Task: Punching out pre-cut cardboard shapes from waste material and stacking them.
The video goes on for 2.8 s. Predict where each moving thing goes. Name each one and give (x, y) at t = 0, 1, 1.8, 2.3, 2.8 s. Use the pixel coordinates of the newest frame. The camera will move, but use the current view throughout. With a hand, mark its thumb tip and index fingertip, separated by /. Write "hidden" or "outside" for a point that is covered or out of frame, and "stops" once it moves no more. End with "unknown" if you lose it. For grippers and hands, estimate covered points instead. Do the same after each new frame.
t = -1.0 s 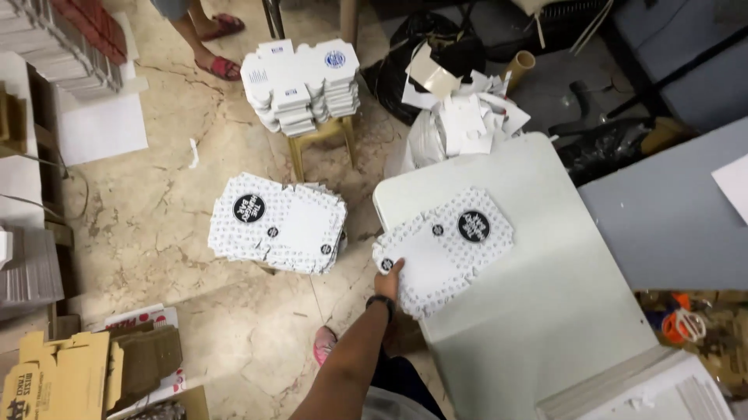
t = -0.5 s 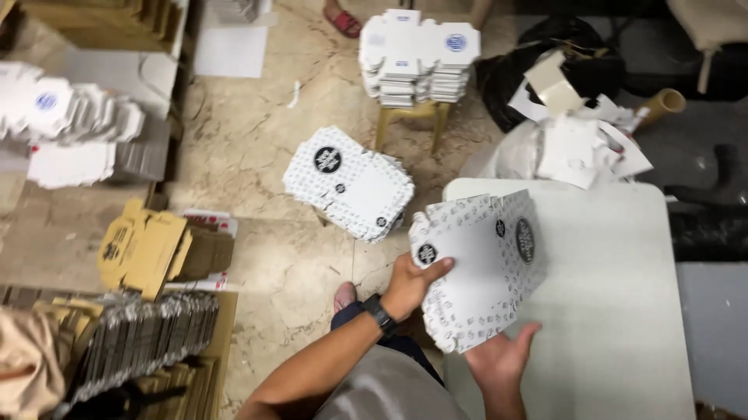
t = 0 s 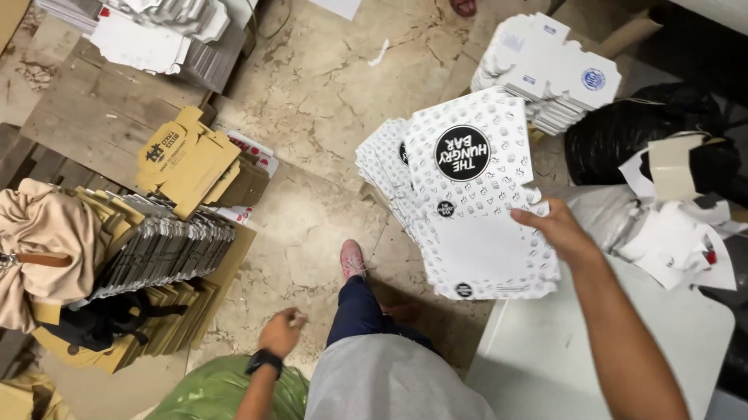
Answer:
bundle of white patterned The Hungry Bar box blanks: (482, 198) (432, 183) hidden hidden hidden
left hand: (304, 316)/(298, 308) (244, 226)/(248, 228) (202, 135)/(207, 144) (181, 142)/(193, 143) outside
right hand: (509, 212)/(512, 203) (383, 248)/(394, 247) unknown

